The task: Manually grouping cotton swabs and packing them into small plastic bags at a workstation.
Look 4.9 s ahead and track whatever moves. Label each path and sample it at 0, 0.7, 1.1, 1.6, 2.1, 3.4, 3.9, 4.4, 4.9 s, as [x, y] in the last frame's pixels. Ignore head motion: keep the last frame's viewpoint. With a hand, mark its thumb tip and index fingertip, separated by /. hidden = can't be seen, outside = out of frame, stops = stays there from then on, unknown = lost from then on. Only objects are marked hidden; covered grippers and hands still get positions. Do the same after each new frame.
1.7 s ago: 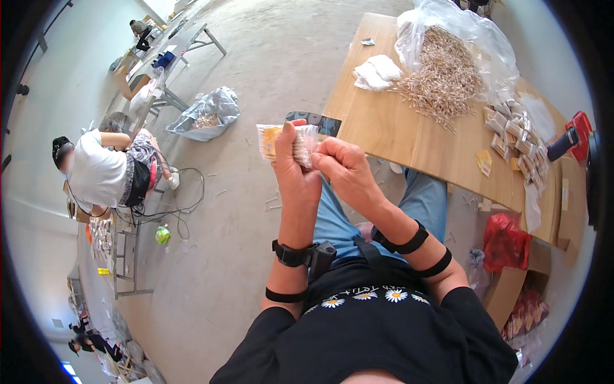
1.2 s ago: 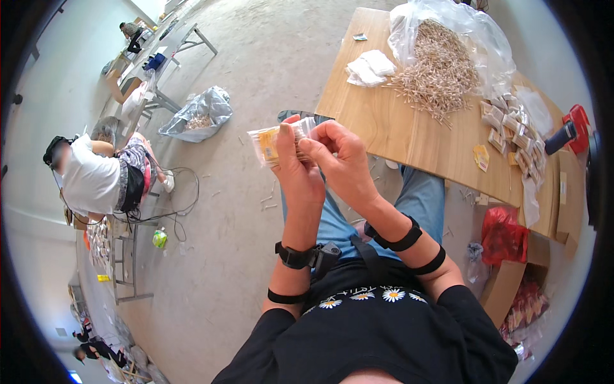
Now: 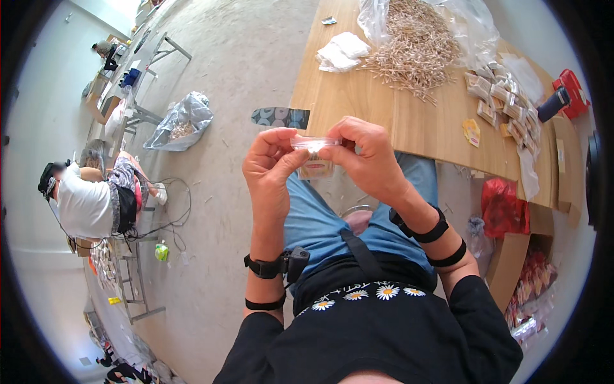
small clear bag of cotton swabs with a yellow label: [315, 158] [328, 137] [352, 125] [350, 127] [354, 129] [367, 165] [356, 163] [356, 170] [363, 158]
left hand: [302, 150]/[292, 133] [317, 132]/[308, 117] [341, 121]/[340, 113] [343, 123]/[341, 116] [342, 125]/[341, 118] [362, 146]/[370, 132] [342, 149]/[338, 133] [349, 150]/[345, 140] [350, 151]/[346, 132]
right hand: [324, 152]/[331, 146] [347, 130]/[351, 127] [360, 120]/[363, 120] [359, 123]/[361, 123] [360, 124]/[364, 121] [371, 150]/[375, 147] [371, 150]/[375, 149] [362, 156]/[369, 150] [354, 175]/[365, 162]

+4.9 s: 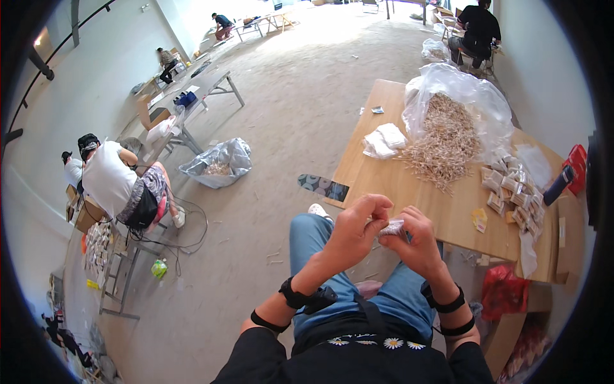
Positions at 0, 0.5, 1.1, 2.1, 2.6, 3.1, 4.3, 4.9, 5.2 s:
small clear bag of cotton swabs with a yellow label: [391, 228] [395, 235] [396, 231] [432, 217] [441, 210] [454, 215] [509, 185] [504, 175] [504, 175]
left hand: [383, 222]/[384, 206] [389, 227]/[389, 211] [385, 222]/[384, 205] [413, 234]/[418, 223] [414, 216]/[414, 216] [429, 223]/[426, 218] [400, 221]/[399, 219] [367, 161]/[367, 153] [370, 153]/[368, 151]
right hand: [382, 242]/[392, 233] [381, 246]/[395, 238] [376, 245]/[389, 238] [426, 220]/[429, 220] [453, 206]/[444, 210] [450, 206]/[450, 218] [494, 191]/[491, 197] [442, 236]/[445, 239] [444, 235]/[446, 240]

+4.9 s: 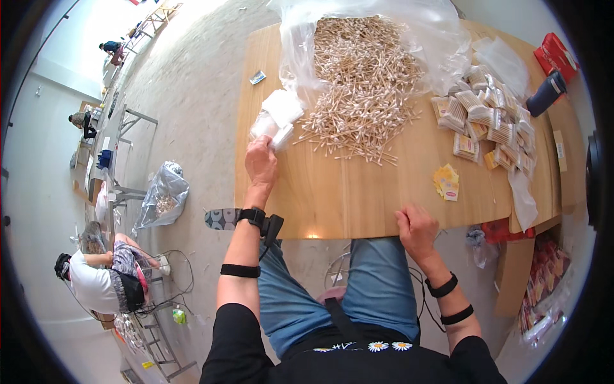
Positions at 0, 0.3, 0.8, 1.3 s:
small empty clear plastic bag: [264, 129] [270, 128] [318, 223] [252, 254]
left hand: [275, 147]/[270, 138] [271, 140]/[268, 139] [316, 242]/[315, 242] [274, 269]/[273, 255]
right hand: [401, 214]/[406, 217] [403, 212]/[408, 217] [336, 222]/[337, 220] [270, 258]/[263, 251]

